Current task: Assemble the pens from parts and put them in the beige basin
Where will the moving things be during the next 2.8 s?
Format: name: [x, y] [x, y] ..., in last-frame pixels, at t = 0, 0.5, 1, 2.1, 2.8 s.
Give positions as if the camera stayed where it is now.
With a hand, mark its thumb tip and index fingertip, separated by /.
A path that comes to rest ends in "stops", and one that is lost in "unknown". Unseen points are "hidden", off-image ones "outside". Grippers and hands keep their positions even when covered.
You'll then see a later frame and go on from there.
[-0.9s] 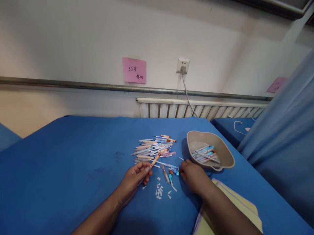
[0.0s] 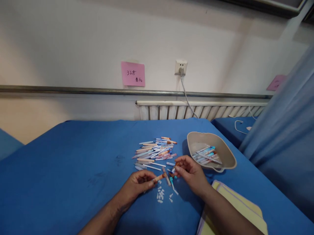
orange pen: [156, 180] [159, 180] [161, 179] [164, 180] [162, 175]
left hand: [157, 183]/[156, 181] [158, 185]/[158, 182] [158, 183]/[158, 183] [162, 189]/[161, 185] [160, 183]/[161, 180]
right hand: [176, 167]/[176, 163] [175, 175]/[174, 170] [177, 173]/[172, 167] [173, 170]/[175, 175] [180, 162]/[174, 159]

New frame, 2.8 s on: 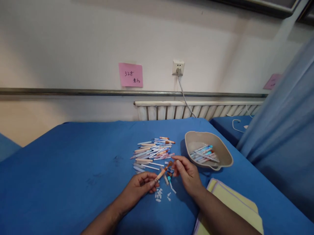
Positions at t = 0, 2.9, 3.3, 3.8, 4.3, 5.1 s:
orange pen: [160, 175] [207, 150] [206, 158] stops
small orange pen cap: [170, 164] [213, 147] [214, 154] stops
left hand: [157, 183]/[159, 180] [207, 150]/[205, 150] [161, 165]/[155, 170] [131, 172]/[128, 178] [139, 165]/[139, 168] [131, 161]/[131, 163]
right hand: [177, 162]/[171, 159] [162, 215]/[158, 215] [166, 215]/[164, 222] [173, 165]/[172, 164] [169, 164]/[166, 163] [162, 178]/[155, 179]

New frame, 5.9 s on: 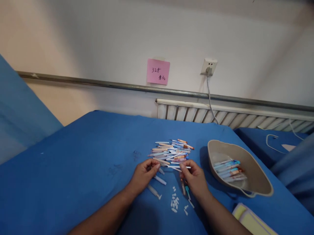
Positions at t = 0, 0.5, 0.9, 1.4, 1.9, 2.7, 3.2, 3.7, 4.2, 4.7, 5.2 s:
white pen refill: [180, 167] [190, 159] [190, 159] [189, 161] [185, 164] [185, 165] [185, 165] [185, 166] [184, 168] [183, 168] [193, 160]
translucent grey pen barrel: [154, 191] [154, 191] [154, 191] [154, 191] [154, 191] [154, 191] [156, 191] [148, 159] [150, 160] [152, 163] [154, 156]
peach pen barrel: hidden [163, 164] [163, 164] [165, 170] stops
left hand: [161, 166]/[161, 167] [162, 169]/[164, 166] [159, 168]/[162, 164] [159, 172]/[161, 174] [157, 169]/[162, 162] [155, 189]/[152, 192] [154, 194]/[156, 194] [148, 156]/[151, 158] [150, 160]/[151, 160] [153, 161]/[151, 164] [152, 159]/[152, 160]
right hand: [181, 165]/[182, 169] [195, 155]/[195, 159] [195, 155]/[194, 159] [194, 156]/[192, 160] [190, 158]/[187, 166] [189, 159]/[187, 166] [190, 158]/[187, 167] [188, 161]/[187, 168] [186, 161]/[186, 169] [186, 162]/[185, 169] [198, 156]/[196, 159]

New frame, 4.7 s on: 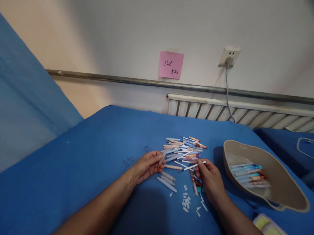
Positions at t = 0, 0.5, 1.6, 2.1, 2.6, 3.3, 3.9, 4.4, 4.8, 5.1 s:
white pen refill: [195, 166] [206, 158] [195, 162] [194, 163] [193, 163] [193, 164] [193, 164] [182, 172] [176, 175] [176, 175]
translucent grey pen barrel: [162, 158] [164, 151] [168, 163] [168, 165] [167, 165] [166, 164] [166, 163] [169, 170] [169, 173] [170, 175]
left hand: [164, 156]/[162, 159] [162, 154]/[162, 154] [171, 165]/[169, 163] [172, 167]/[170, 166] [172, 167]/[170, 167] [170, 167]/[169, 164] [169, 167]/[168, 164] [175, 175]/[174, 171] [177, 179]/[175, 176] [177, 180]/[179, 179]
right hand: [199, 160]/[197, 167] [212, 155]/[209, 158] [199, 159]/[194, 163] [199, 161]/[194, 165] [199, 161]/[193, 166] [199, 162]/[193, 165] [198, 163]/[192, 166] [186, 171]/[182, 180] [184, 176]/[180, 187] [185, 176]/[183, 185]

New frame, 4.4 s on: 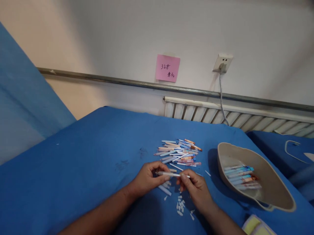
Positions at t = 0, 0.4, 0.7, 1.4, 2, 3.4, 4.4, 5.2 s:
white pen refill: [177, 176] [171, 179] [172, 179] [173, 176] [154, 148] [149, 143] [148, 144] [148, 148]
translucent grey pen barrel: [164, 174] [164, 177] [165, 179] [164, 177] [151, 155] [146, 149] [146, 149] [145, 154]
left hand: [170, 179]/[169, 175] [172, 183]/[170, 180] [172, 184]/[174, 183] [169, 182]/[171, 183] [156, 156]/[155, 154] [151, 149]/[150, 148] [151, 150]/[149, 149] [150, 154]/[149, 152]
right hand: [181, 175]/[177, 184] [179, 179]/[175, 191] [180, 180]/[178, 190] [189, 171]/[180, 171] [186, 169]/[183, 163] [187, 160]/[186, 150] [181, 152]/[180, 146] [166, 168]/[163, 157]

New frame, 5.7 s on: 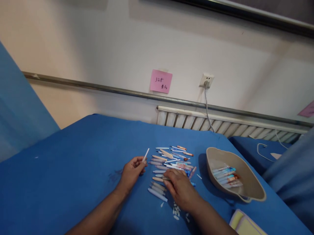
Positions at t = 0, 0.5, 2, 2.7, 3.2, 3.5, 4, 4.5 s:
right hand: [166, 182]/[163, 178] [173, 157]/[171, 153] [171, 155]/[170, 155] [178, 138]/[179, 139] [172, 148]/[172, 148] [171, 155]/[171, 156] [163, 148]/[162, 149] [166, 155]/[167, 158]

